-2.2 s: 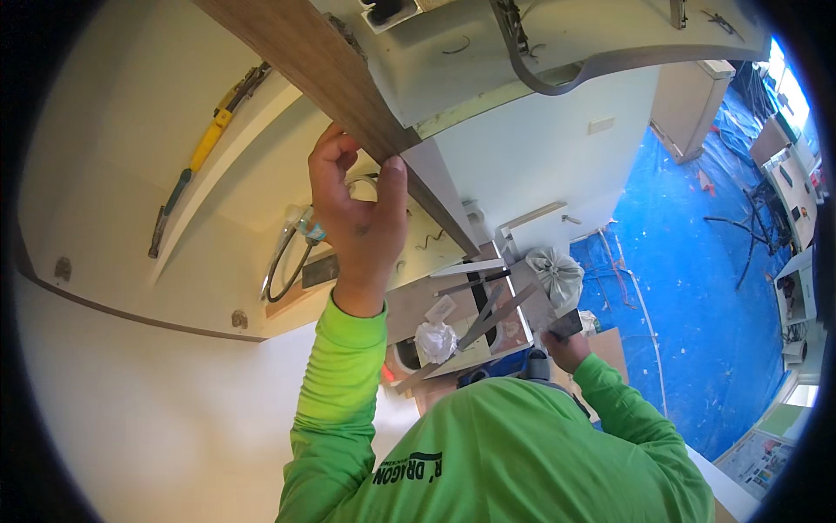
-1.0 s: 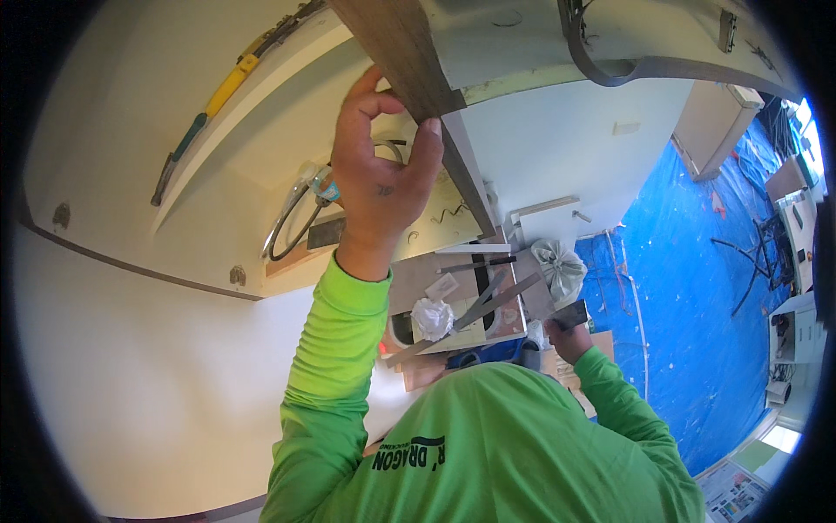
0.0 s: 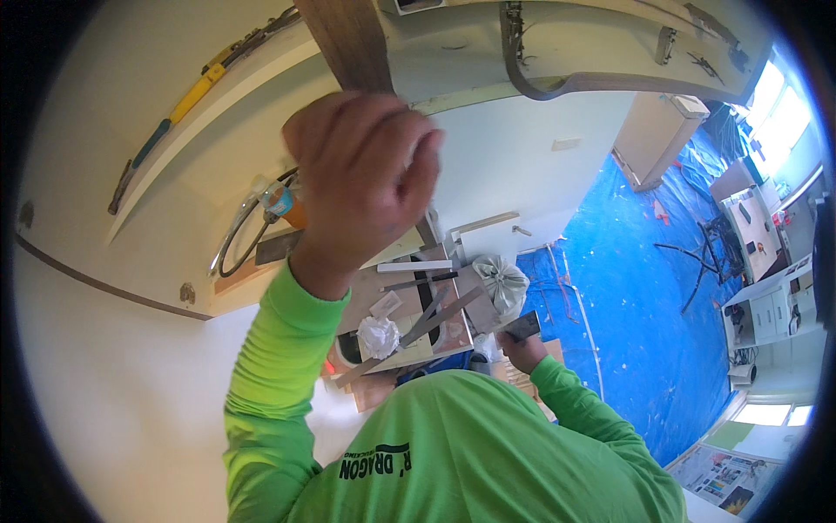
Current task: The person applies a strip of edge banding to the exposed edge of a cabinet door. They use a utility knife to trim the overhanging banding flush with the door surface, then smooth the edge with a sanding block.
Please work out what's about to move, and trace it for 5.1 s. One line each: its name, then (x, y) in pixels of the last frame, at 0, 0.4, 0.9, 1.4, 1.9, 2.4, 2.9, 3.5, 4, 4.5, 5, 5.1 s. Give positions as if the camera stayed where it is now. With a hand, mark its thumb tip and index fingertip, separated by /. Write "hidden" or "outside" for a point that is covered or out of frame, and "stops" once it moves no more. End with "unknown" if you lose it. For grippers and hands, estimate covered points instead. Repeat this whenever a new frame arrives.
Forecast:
dark wood-grain edge banding strip: (541, 94) (541, 94) (541, 94) (549, 93) (554, 94) (517, 108) (483, 106) (574, 144) (588, 127) (579, 138) (554, 118) (541, 113)
flat dark metal blade: (521, 327) (533, 331) (537, 326) (535, 330) (530, 323) (538, 309) (576, 235) (637, 145) (660, 155) (648, 156) (622, 154) (615, 144)
left hand: (423, 134)/(424, 132) (508, 113)/(536, 97) (499, 73)/(522, 63) (508, 84)/(513, 83) (517, 185)/(513, 165) (443, 213)/(445, 162) (380, 183)/(375, 150) (617, 400)/(601, 259) (578, 259)/(588, 180) (537, 251)/(558, 229) (539, 166)/(545, 126) (535, 161)/(535, 124)
right hand: (498, 334)/(500, 339) (509, 339)/(510, 342) (513, 334)/(514, 338) (511, 338)/(511, 341) (506, 331)/(508, 338) (514, 316)/(511, 313) (558, 250)/(547, 214) (606, 150)/(578, 162) (632, 157)/(610, 154) (618, 165)/(592, 165) (588, 154)/(571, 155) (578, 150)/(562, 152)

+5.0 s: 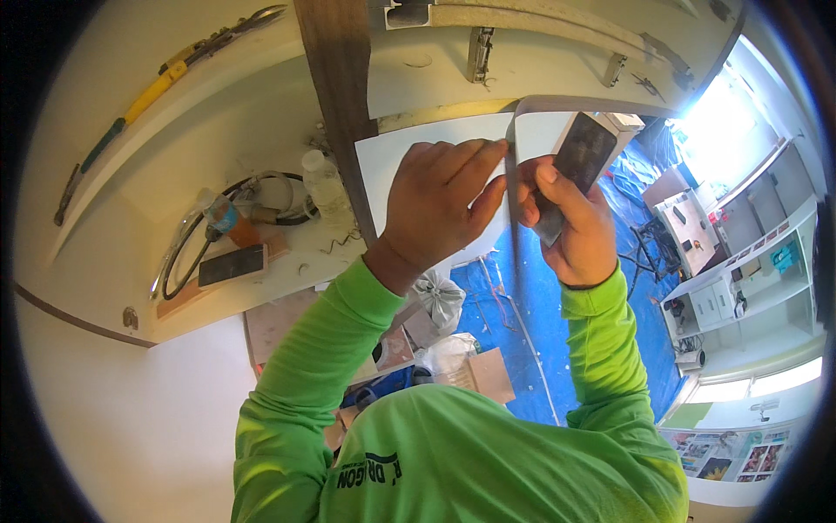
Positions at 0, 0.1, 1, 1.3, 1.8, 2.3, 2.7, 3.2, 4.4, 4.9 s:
dark wood-grain edge banding strip: (512, 137) (499, 132) (412, 120) (404, 129) (368, 151) (398, 132) (389, 125) (407, 130) (402, 122) (398, 123)
flat dark metal blade: (575, 170) (568, 162) (500, 118) (490, 121) (414, 153) (510, 85) (540, 107) (540, 121) (547, 125) (550, 130)
left hand: (494, 182)/(503, 145) (491, 176)/(495, 143) (354, 148)/(329, 136) (359, 157)/(327, 137) (366, 163)/(349, 149) (368, 163)/(357, 154) (359, 149)/(326, 127) (374, 174)/(359, 166) (351, 156)/(335, 149) (338, 153)/(335, 156)
right hand: (544, 170)/(527, 172) (535, 167)/(518, 169) (462, 125)/(479, 97) (457, 126)/(447, 96) (444, 155)/(387, 117) (476, 89)/(449, 87) (527, 83)/(481, 81) (526, 102)/(487, 92) (533, 106)/(492, 97) (535, 112)/(495, 104)

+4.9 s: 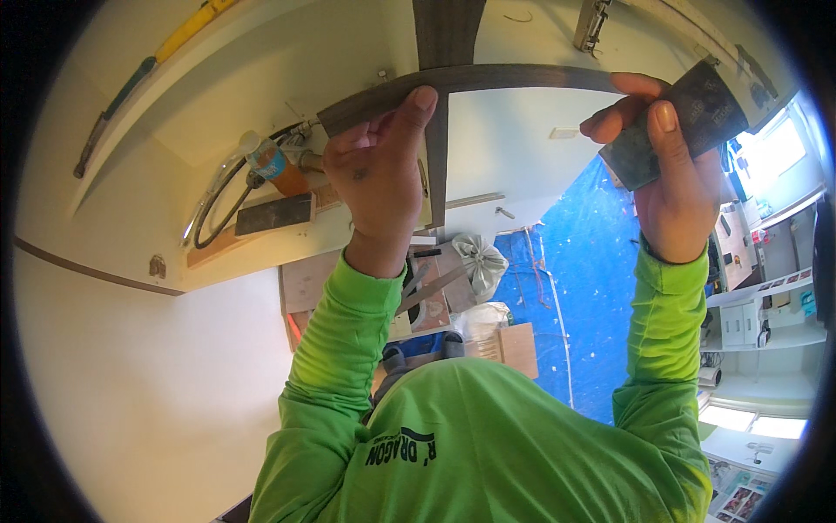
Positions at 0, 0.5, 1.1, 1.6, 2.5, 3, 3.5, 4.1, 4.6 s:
dark wood-grain edge banding strip: (503, 76) (513, 76) (515, 75) (518, 75) (502, 72) (488, 70) (486, 71) (543, 75) (550, 73)
flat dark metal blade: (673, 126) (673, 130) (668, 130) (671, 132) (567, 113) (522, 95) (505, 98) stops
left hand: (421, 100)/(416, 103) (425, 105)/(417, 107) (425, 106)/(413, 98) (415, 102)/(409, 104) (416, 91)/(401, 93) (399, 84)/(391, 90) (324, 142)/(296, 116) (436, 82)/(398, 70) (432, 83)/(392, 68)
right hand: (664, 102)/(614, 79) (663, 108)/(614, 85) (656, 109)/(607, 91) (658, 110)/(611, 91) (502, 97)/(504, 96) (463, 84)/(457, 89) (449, 85)/(451, 91) stops

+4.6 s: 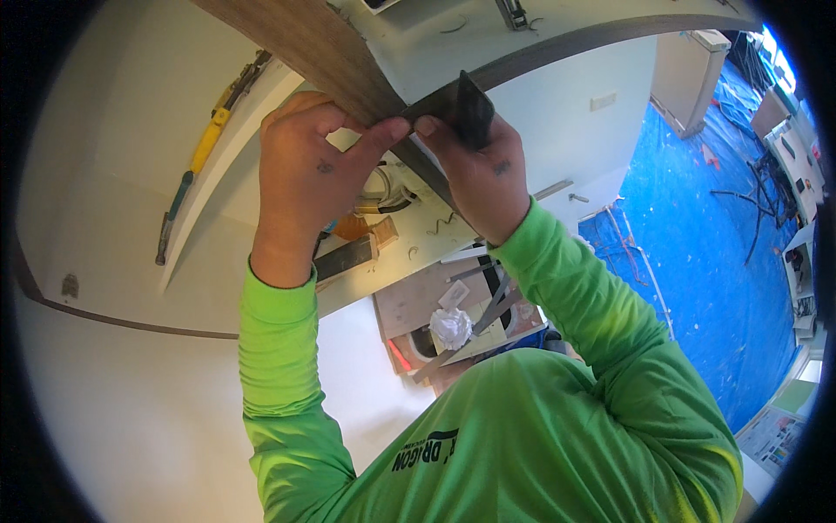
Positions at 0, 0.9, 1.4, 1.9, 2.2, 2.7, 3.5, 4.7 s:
dark wood-grain edge banding strip: (503, 68) (490, 77) (490, 79) (477, 89) (492, 94) (504, 74) (526, 59) (475, 83)
flat dark metal blade: (473, 111) (490, 124) (530, 150) (466, 175) (458, 187) (549, 142) (559, 88) (599, 191)
left hand: (400, 130)/(364, 130) (398, 128)/(363, 133) (397, 135)/(368, 115) (411, 139)/(334, 80) (413, 134)/(356, 90) (423, 123)/(416, 101) (477, 104)/(471, 74) (375, 125)/(401, 103)
right hand: (421, 124)/(424, 121) (451, 128)/(452, 115) (510, 150)/(500, 89) (480, 183)/(427, 107) (480, 201)/(426, 114) (503, 140)/(502, 141) (515, 74)/(511, 80) (573, 186)/(569, 192)

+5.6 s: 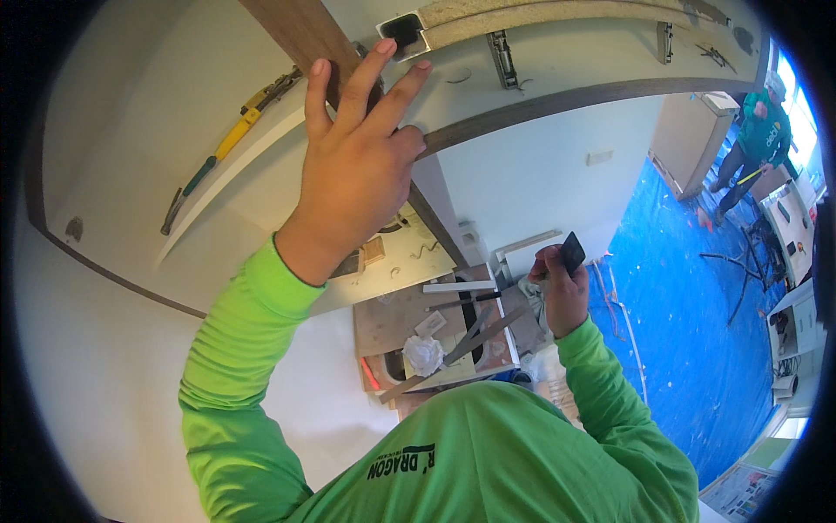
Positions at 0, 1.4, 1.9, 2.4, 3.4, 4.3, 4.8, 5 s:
dark wood-grain edge banding strip: (481, 124) (464, 130) stops
flat dark metal blade: (571, 255) (573, 264) (544, 273) (474, 235) (467, 196) (455, 203) (453, 222) (456, 254)
left hand: (410, 148)/(404, 153) (425, 183)/(417, 161) (441, 384)/(448, 375) (424, 251)/(460, 229) (415, 180)/(437, 168) (412, 178)/(431, 176) (410, 192)/(439, 182) (433, 225)/(454, 222)
right hand: (551, 249)/(540, 257) (557, 254)/(539, 260) (557, 247)/(532, 248) (492, 223)/(472, 182) (451, 213)/(442, 208) (441, 218)/(437, 228) (433, 279)/(436, 249) (470, 305)/(451, 231)

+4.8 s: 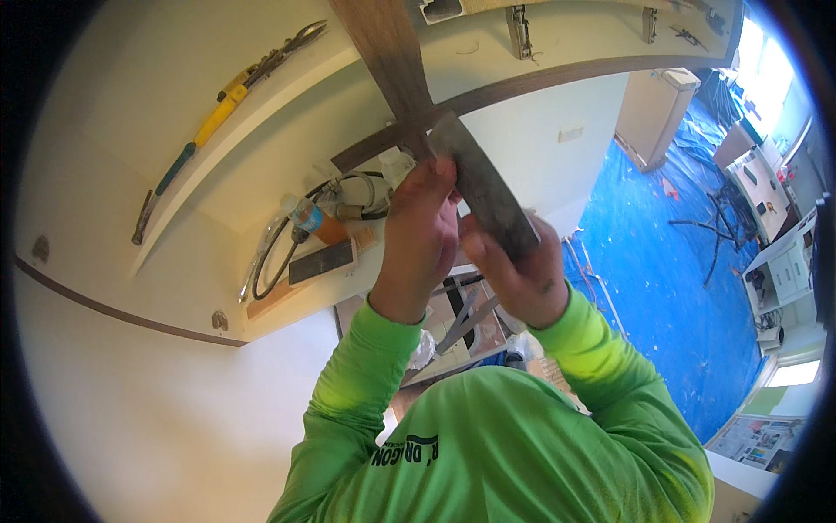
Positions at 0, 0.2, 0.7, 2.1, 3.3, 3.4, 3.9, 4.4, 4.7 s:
flat dark metal blade: (482, 186) (490, 217) (456, 132) (442, 139) (442, 117) (443, 118) (444, 117) (429, 117) (429, 113)
left hand: (434, 158)/(459, 148) (461, 191)/(476, 188) (397, 144)/(395, 140) (457, 165)/(444, 158) (458, 140)/(420, 138) (457, 138)/(422, 135) (455, 136)/(429, 131) (448, 134)/(429, 136) (451, 127)/(433, 130)
right hand: (472, 245)/(465, 216) (529, 260)/(480, 195) (468, 170)/(461, 116) (464, 171)/(452, 120) (465, 153)/(449, 112) (467, 153)/(450, 112) (464, 156)/(450, 111) (454, 161)/(442, 112) (456, 156)/(442, 108)

